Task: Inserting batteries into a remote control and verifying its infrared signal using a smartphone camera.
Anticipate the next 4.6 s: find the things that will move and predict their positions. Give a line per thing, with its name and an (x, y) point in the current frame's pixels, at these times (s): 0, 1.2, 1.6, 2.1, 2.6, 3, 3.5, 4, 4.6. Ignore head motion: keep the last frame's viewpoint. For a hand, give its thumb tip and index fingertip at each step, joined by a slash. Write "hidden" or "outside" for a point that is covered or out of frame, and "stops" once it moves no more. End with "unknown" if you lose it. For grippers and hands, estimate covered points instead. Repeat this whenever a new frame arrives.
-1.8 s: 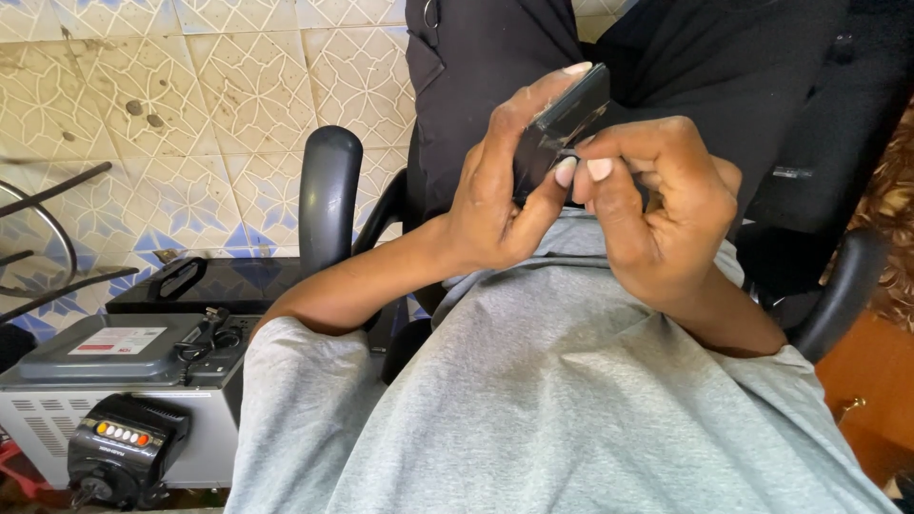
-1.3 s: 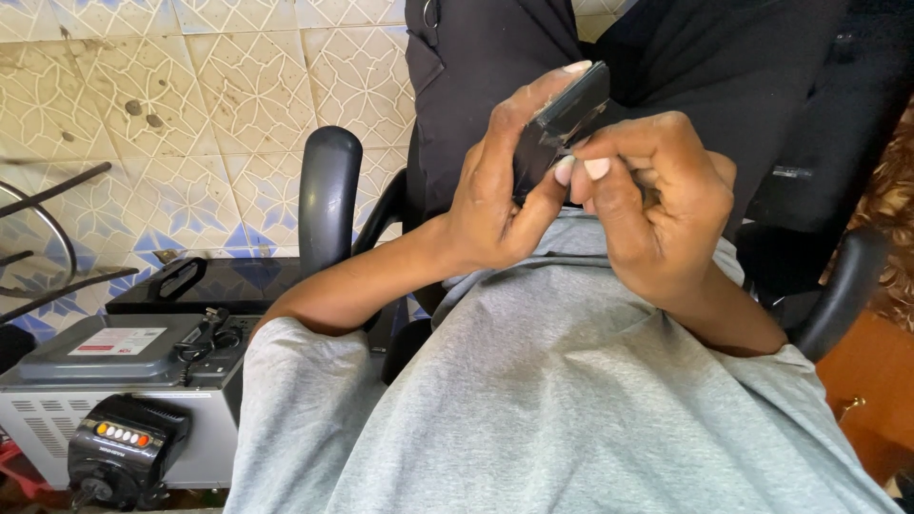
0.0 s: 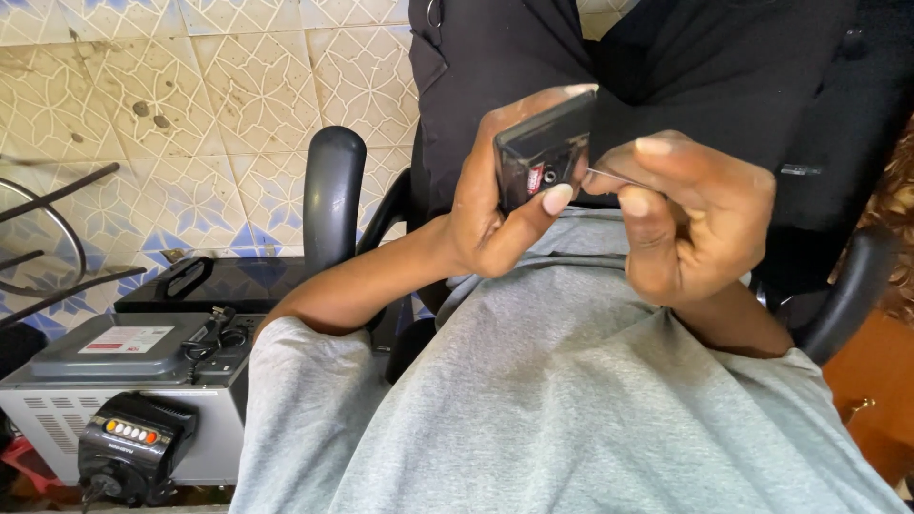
black remote control: (544, 150) (549, 141) (554, 139) (555, 137) (564, 136) (565, 133) (550, 124) (560, 126) (561, 125)
thin metal wire piece: (608, 176) (569, 177) (562, 177) (565, 172) hidden hidden hidden (579, 171) hidden
left hand: (563, 189)/(560, 96) (564, 182)/(558, 92) (566, 181)/(563, 88) (565, 176)/(564, 83) (573, 174)/(572, 88) (568, 168)/(572, 86) (564, 164)/(556, 74) (569, 166)/(567, 78) (570, 162)/(577, 75)
right hand: (635, 196)/(649, 141) (588, 174)/(591, 197) (575, 167)/(582, 190) (573, 164)/(581, 185) (582, 166)/(580, 168) (595, 161)/(573, 160) (585, 165)/(571, 158) (606, 156)/(600, 166) (598, 148)/(582, 149)

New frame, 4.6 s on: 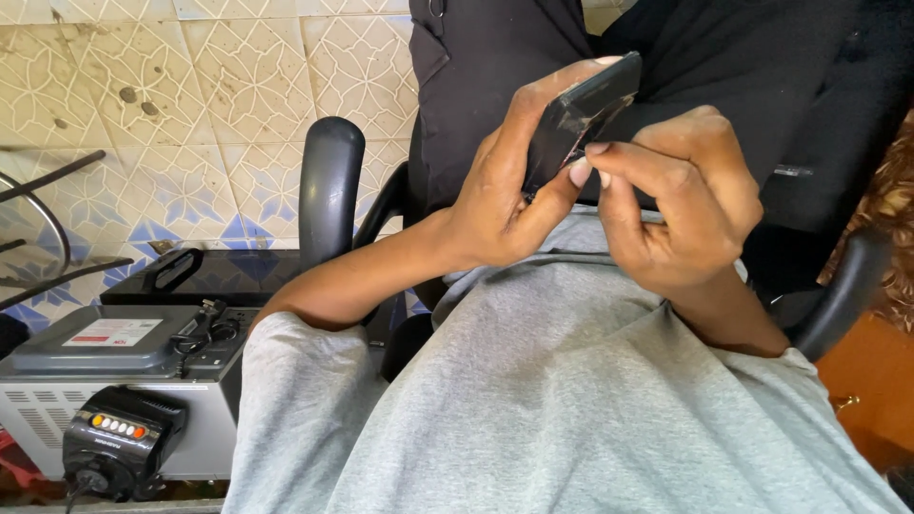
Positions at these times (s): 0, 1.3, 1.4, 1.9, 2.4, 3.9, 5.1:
black remote control: (577, 121) (601, 128) (601, 127) (598, 122) (585, 117) (599, 140) (584, 130)
left hand: (585, 159)/(596, 70) (602, 177)/(623, 113) (601, 176)/(623, 107) (601, 169)/(623, 95) (586, 161)/(604, 79) (583, 171)/(609, 90) (583, 168)/(598, 82)
right hand: (615, 145)/(599, 147) (635, 176)/(631, 180) (639, 176)/(629, 177) (626, 155)/(631, 171) (587, 179)/(595, 170) (614, 187)/(596, 172) (631, 168)/(619, 158)

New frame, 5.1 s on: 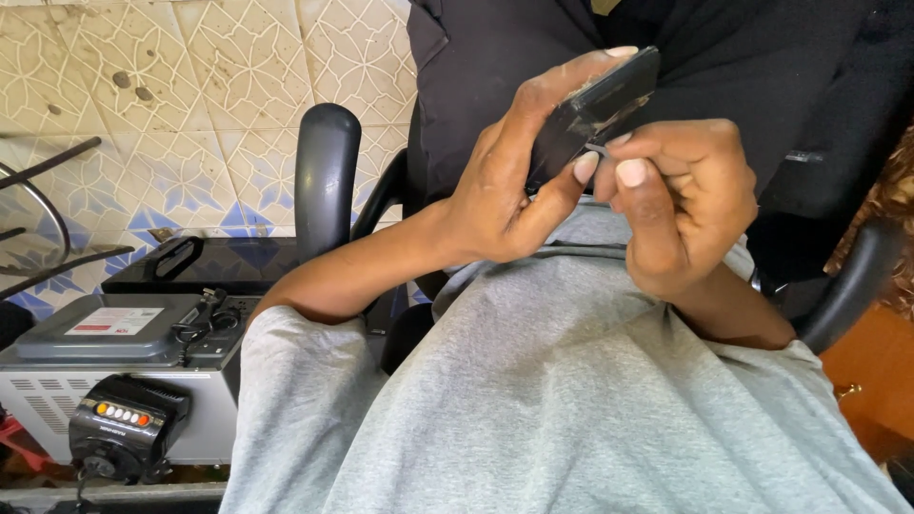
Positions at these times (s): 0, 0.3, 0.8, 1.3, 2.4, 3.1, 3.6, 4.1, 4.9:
right hand: (639, 157)/(626, 146) (623, 158)/(614, 152) (627, 165)/(621, 158) (619, 158)/(613, 157) (631, 172)/(618, 154) (624, 173)/(612, 158) (626, 172)/(613, 153) (631, 158)/(612, 150) (615, 161)/(603, 151)

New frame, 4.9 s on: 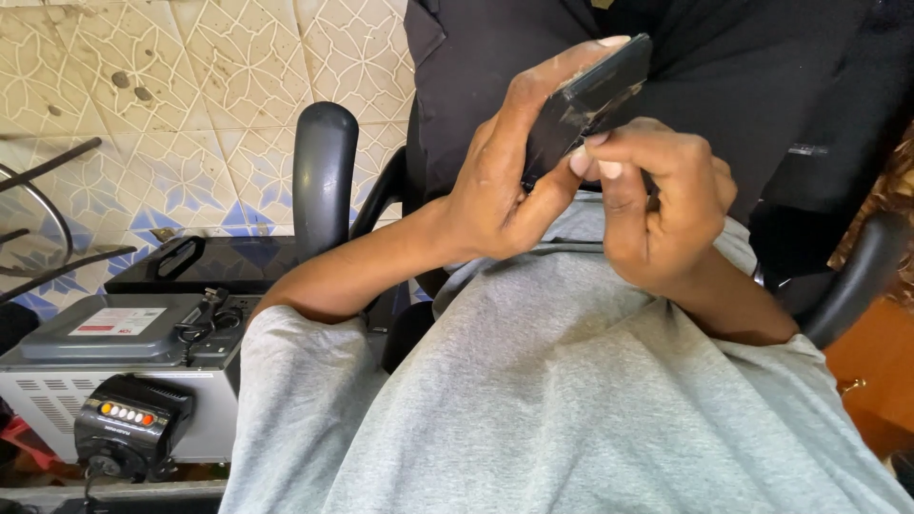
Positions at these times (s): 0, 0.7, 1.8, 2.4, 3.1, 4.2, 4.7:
black remote control: (583, 107) (577, 117) (575, 114) (577, 112) (579, 112) (528, 59) (507, 54)
left hand: (584, 148)/(596, 53) (583, 161)/(592, 63) (584, 157)/(588, 60) (576, 156)/(590, 61) (578, 151)/(593, 58) (556, 81)/outside (527, 54)/outside
right hand: (614, 156)/(601, 145) (633, 176)/(626, 161) (609, 176)/(599, 157) (618, 171)/(610, 152) (614, 162)/(594, 145) unknown

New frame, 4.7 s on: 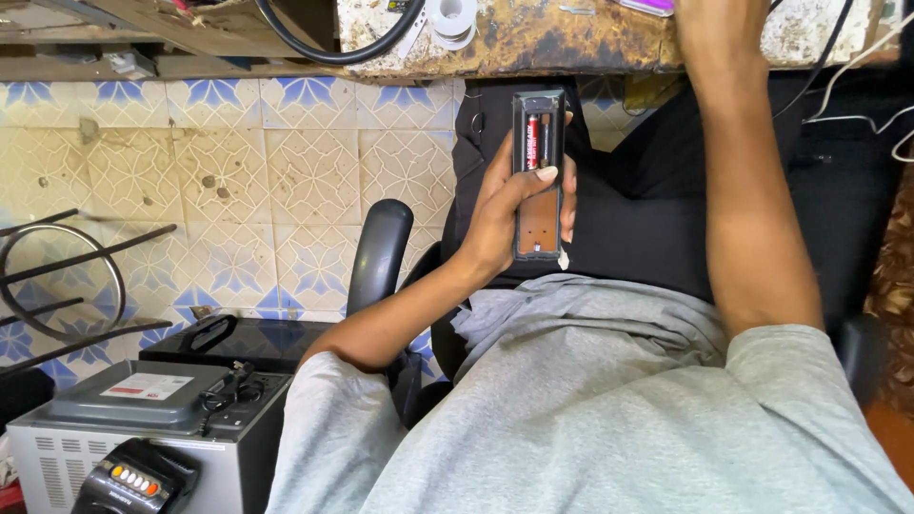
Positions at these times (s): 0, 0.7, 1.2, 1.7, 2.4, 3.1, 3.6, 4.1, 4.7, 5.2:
black remote control: (538, 174) (545, 179) (557, 193) (550, 190) (552, 188) (548, 182) (549, 183) (539, 180) (541, 185) (532, 179)
blue battery: hidden (627, 87) (566, 182) (559, 172) (562, 172) (557, 153) (560, 153) (548, 150) (550, 153) (538, 145)
thin metal wire piece: hidden hidden hidden hidden hidden hidden hidden hidden (573, 74) (557, 158)
left hand: (552, 174)/(565, 116) (566, 190)/(567, 155) (575, 200)/(578, 173) (571, 194)/(576, 151) (571, 197)/(576, 141) (544, 163)/(572, 128) (548, 163)/(571, 140) (535, 153)/(567, 128) (535, 159)/(563, 141) (521, 153)/(550, 137)

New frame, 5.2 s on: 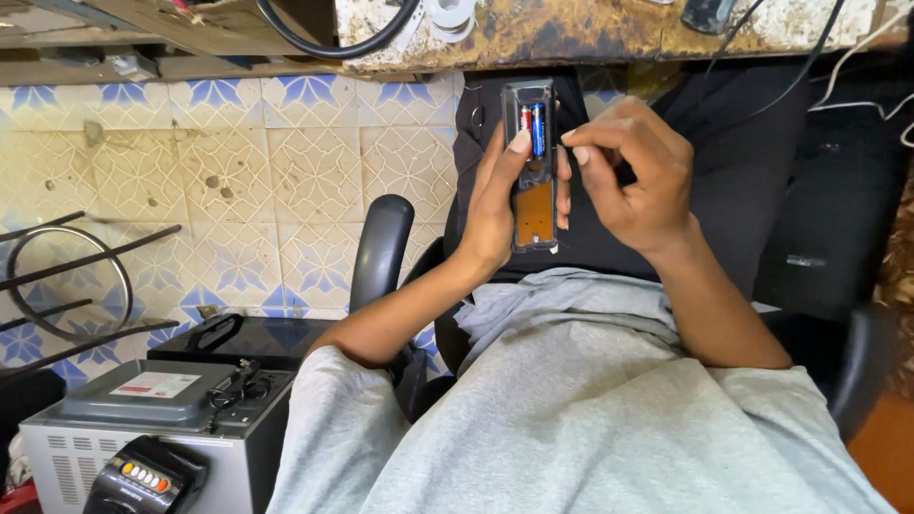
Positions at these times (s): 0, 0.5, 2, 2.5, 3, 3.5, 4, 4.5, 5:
right hand: (579, 138)/(567, 134) (568, 157)/(554, 157) (573, 155)/(556, 159) (573, 160)/(550, 163) (571, 159)/(556, 159) (566, 157)/(552, 160) (560, 155)/(547, 158) stops

